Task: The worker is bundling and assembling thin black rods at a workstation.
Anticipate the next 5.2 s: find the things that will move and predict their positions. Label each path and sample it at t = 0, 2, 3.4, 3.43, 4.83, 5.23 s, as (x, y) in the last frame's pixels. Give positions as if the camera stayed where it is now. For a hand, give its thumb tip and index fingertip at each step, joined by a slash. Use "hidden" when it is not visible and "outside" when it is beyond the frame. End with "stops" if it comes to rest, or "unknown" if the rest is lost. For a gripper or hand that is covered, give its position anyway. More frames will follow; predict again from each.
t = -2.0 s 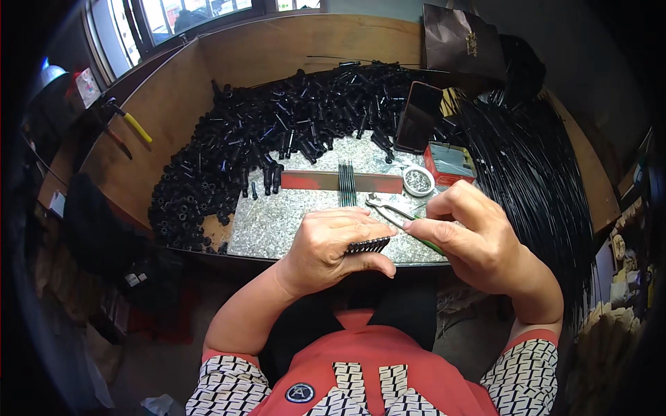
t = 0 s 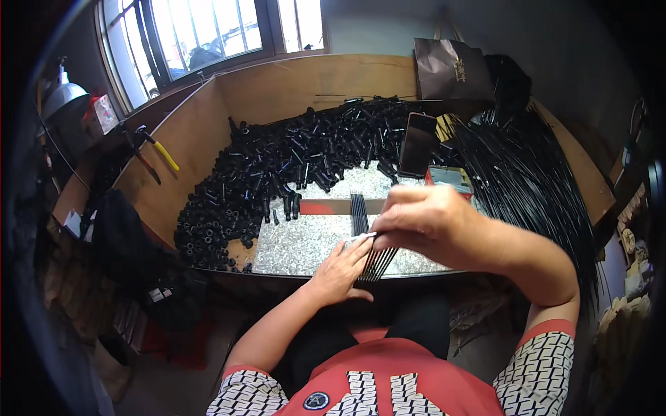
bundle of thin black rods: (373, 241) (443, 200) (403, 250) (403, 252) (379, 277) (374, 278)
left hand: (372, 297)/(375, 251) (364, 332)/(365, 318) (391, 247)/(379, 187) (401, 245)/(397, 187) (246, 204)/(244, 201) (306, 231)/(308, 222)
right hand: (384, 248)/(380, 229) (414, 214)/(412, 227) (369, 302)/(362, 297) (371, 303)/(362, 297) (373, 265)/(374, 272) (368, 264)/(368, 272)

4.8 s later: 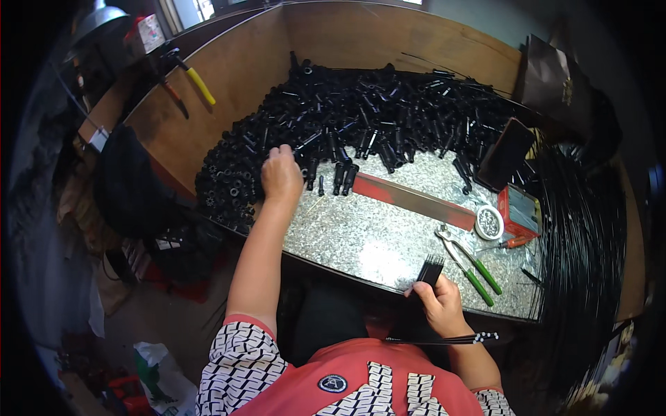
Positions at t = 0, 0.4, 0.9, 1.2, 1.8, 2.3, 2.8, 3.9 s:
short black plastic notched cap: hidden (356, 213) (398, 226) (410, 228) (408, 234) (410, 234) (411, 234) (414, 242)
left hand: (290, 158)/(288, 155) (354, 217)/(360, 206) (401, 223)/(402, 202) (411, 227)/(415, 210) (404, 234)/(411, 215) (405, 234)/(412, 216) (404, 234)/(412, 217) (411, 262)/(417, 239)

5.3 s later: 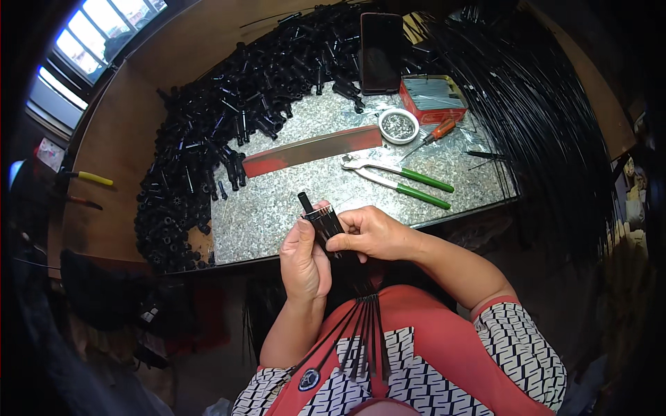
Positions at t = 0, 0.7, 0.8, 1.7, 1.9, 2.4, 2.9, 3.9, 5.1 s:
bundle of thin black rods: (351, 265) (352, 264) (353, 264) (344, 261) stops
short black plastic notched cap: (307, 205) (312, 205) (312, 204) (322, 195) (324, 192) (323, 190) (321, 189) hidden hidden
long black plastic runner sleeve: (348, 95) (348, 95) (348, 95) (348, 95) (348, 95) (340, 104) (331, 116) (308, 178) (307, 179)
left hand: (303, 221)/(317, 208) (301, 221)/(326, 205) (303, 220)/(327, 203) (310, 212)/(335, 198) (311, 208)/(333, 199) (312, 205)/(335, 185) (311, 205)/(332, 184) (315, 208)/(343, 199) (304, 206)/(329, 197)
right hand: (326, 244)/(349, 246) (330, 239)/(344, 248) (329, 237)/(343, 247) (333, 229)/(341, 242) (336, 229)/(357, 243) (352, 92)/(360, 90) (339, 122)/(337, 107) (312, 181)/(289, 165) (322, 218)/(322, 197)

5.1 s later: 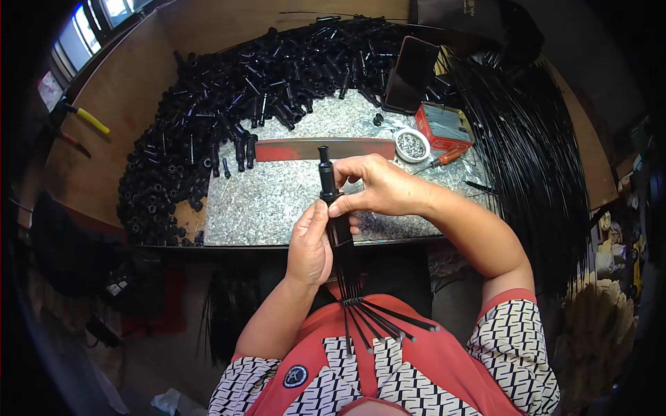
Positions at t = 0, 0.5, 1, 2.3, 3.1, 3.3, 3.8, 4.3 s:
bundle of thin black rods: (344, 260) (345, 264) (340, 264) (313, 247) (251, 233) (247, 237) stops
long black plastic runner sleeve: (327, 174) (318, 175) (321, 175) (309, 192) (256, 200) (249, 212) (244, 221) (238, 213)
left hand: (318, 199)/(343, 196) (306, 205)/(326, 191) (307, 205)/(325, 188) (306, 216)/(327, 188) (271, 226)/(258, 212) (266, 228)/(248, 217) (254, 246)/(243, 217) (277, 224)/(235, 197)
right hand: (335, 215)/(336, 195) (329, 220)/(339, 229) (327, 218)/(337, 234) (321, 234)/(326, 242) (277, 238)/(297, 235) (274, 245)/(294, 240) (272, 254)/(286, 244) (264, 232)/(283, 223)

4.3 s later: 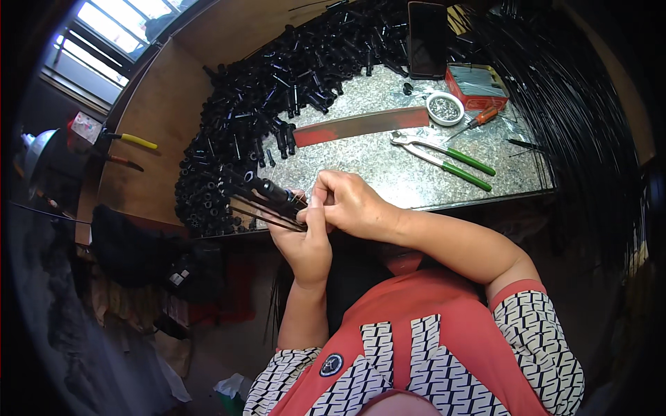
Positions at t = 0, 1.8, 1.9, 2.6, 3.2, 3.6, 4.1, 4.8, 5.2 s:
green-handled pincers: (441, 158) (441, 158) (441, 158) (434, 140) (403, 180) (404, 204) (408, 249) (405, 217) (412, 240)
bundle of thin black rods: (286, 215) (269, 214) (267, 217) (290, 210) (300, 221) (315, 218) (320, 224) (324, 212) (328, 211)
long black plastic runner sleeve: (271, 190) (261, 205) (260, 206) (288, 204) (300, 218) (316, 217) (322, 221) (328, 209) (332, 208)
left hand: (315, 200)/(274, 180) (297, 201)/(279, 187) (294, 201)/(275, 186) (325, 203)/(315, 205) (350, 248)/(318, 196) (360, 242)/(341, 209) (364, 247)/(354, 219) (373, 237)/(353, 211) (376, 238)/(357, 219)
right hand: (306, 209)/(323, 199) (386, 193)/(389, 161) (403, 184)/(409, 156) (458, 166)/(464, 163) (433, 174)/(433, 154) (439, 205)/(434, 191) (431, 287)/(426, 266) (428, 225)/(427, 202) (430, 265)/(430, 253)

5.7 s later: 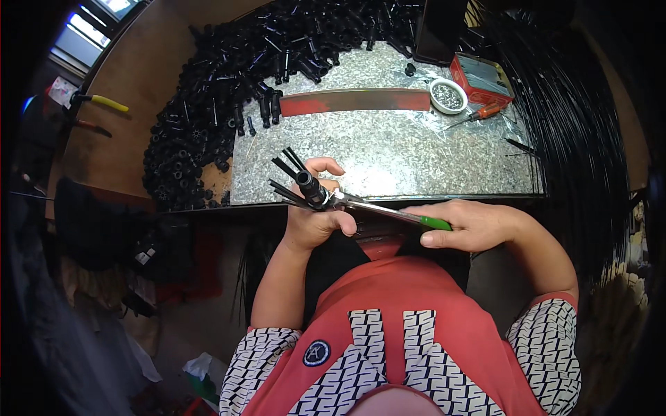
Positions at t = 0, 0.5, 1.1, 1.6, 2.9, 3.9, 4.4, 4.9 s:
green-handled pincers: (401, 215) (398, 217) (418, 212) (411, 219) (418, 174) (411, 203) (420, 260) (411, 248)
bundle of thin black rods: (305, 191) (297, 192) (317, 197) (315, 204) (280, 189) (285, 206) (314, 243) (319, 214)
long black plastic runner sleeve: (311, 187) (300, 188) (323, 196) (322, 204) (287, 187) (290, 202) (324, 236) (326, 212)
left hand: (348, 236)/(338, 210) (344, 233)/(321, 173) (358, 249)/(339, 186) (370, 243)/(332, 197) (332, 223)/(315, 191) (331, 241)/(313, 200) (353, 275)/(356, 217) (345, 257)/(359, 205)
right hand: (422, 242)/(417, 233) (408, 240)/(415, 231) (451, 222)/(447, 188) (444, 227)/(440, 202) (449, 170)/(457, 156) (446, 207)/(461, 201) (453, 298)/(437, 282) (446, 249)/(446, 271)

